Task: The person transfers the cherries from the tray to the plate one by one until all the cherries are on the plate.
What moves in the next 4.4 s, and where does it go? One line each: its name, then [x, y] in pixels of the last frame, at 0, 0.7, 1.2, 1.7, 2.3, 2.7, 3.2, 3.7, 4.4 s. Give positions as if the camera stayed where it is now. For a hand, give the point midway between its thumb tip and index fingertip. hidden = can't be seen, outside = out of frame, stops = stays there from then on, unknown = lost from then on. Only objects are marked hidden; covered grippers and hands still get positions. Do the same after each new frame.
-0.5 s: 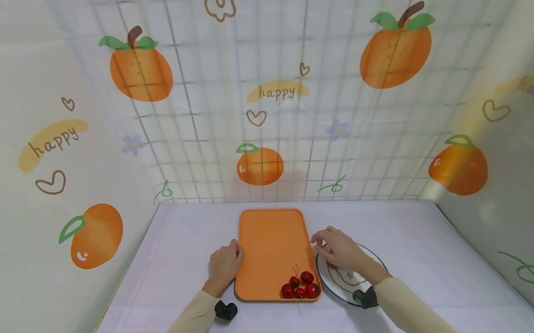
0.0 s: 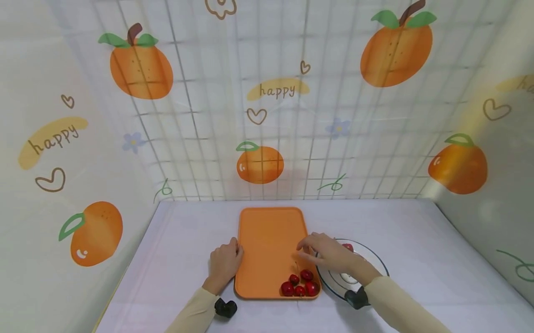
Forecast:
small red cherry: [294, 279] [294, 279] [294, 278] [296, 274] [302, 251] [312, 247] [322, 258] [324, 262] hidden
right hand: [314, 249] [307, 259] [310, 261] [313, 257] [319, 242] [327, 238] [335, 244] [334, 247] [323, 250]

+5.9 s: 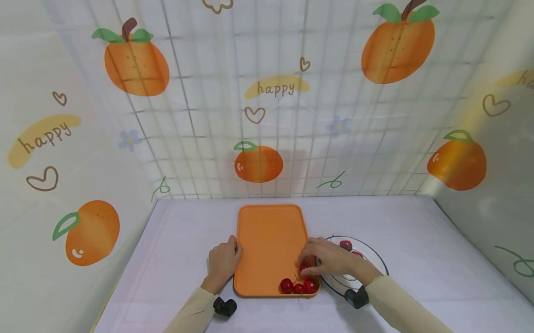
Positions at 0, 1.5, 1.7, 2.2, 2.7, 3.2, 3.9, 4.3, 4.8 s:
red cherry: [305, 268] [326, 235] [328, 239] [329, 245] [330, 246] [330, 246] hidden hidden [330, 249]
right hand: [314, 264] [338, 233] [339, 237] [339, 242] [340, 244] [337, 241] [315, 248] [302, 258] [298, 271]

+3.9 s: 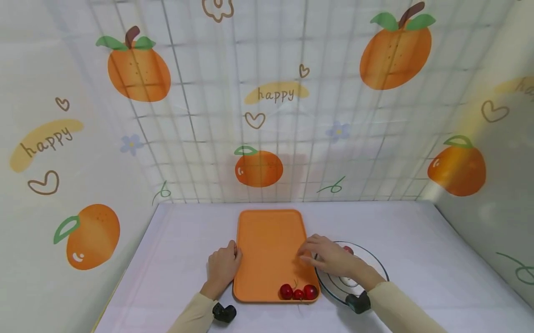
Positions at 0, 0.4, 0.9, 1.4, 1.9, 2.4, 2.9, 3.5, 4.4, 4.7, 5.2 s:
red cherry: [286, 291] [286, 291] [286, 291] [288, 292] [288, 290] [289, 271] [297, 256] [314, 254] [325, 261] stops
right hand: [315, 254] [303, 264] [298, 277] [303, 285] [302, 284] [304, 268] [312, 254] [329, 254] [340, 259] [339, 259] [326, 258]

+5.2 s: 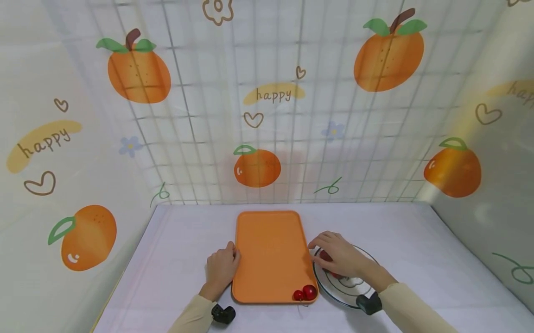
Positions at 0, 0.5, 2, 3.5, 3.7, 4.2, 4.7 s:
red cherry: [310, 292] [310, 292] [310, 254] [322, 255] stops
right hand: [326, 250] [316, 270] [321, 252] [332, 250] [326, 248] [308, 270] [306, 282]

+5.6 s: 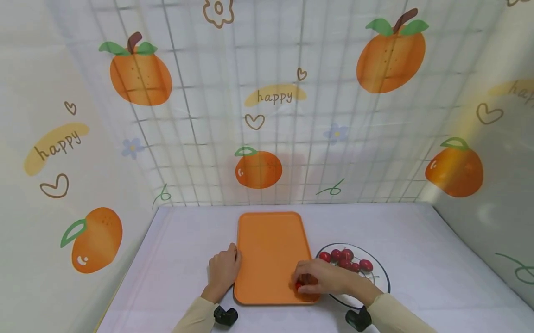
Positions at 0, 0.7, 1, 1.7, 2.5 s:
small red cherry: [300, 287] [306, 260] [313, 250] [336, 255] [337, 259]
right hand: [310, 282] [318, 259] [325, 248] [345, 241] [349, 245]

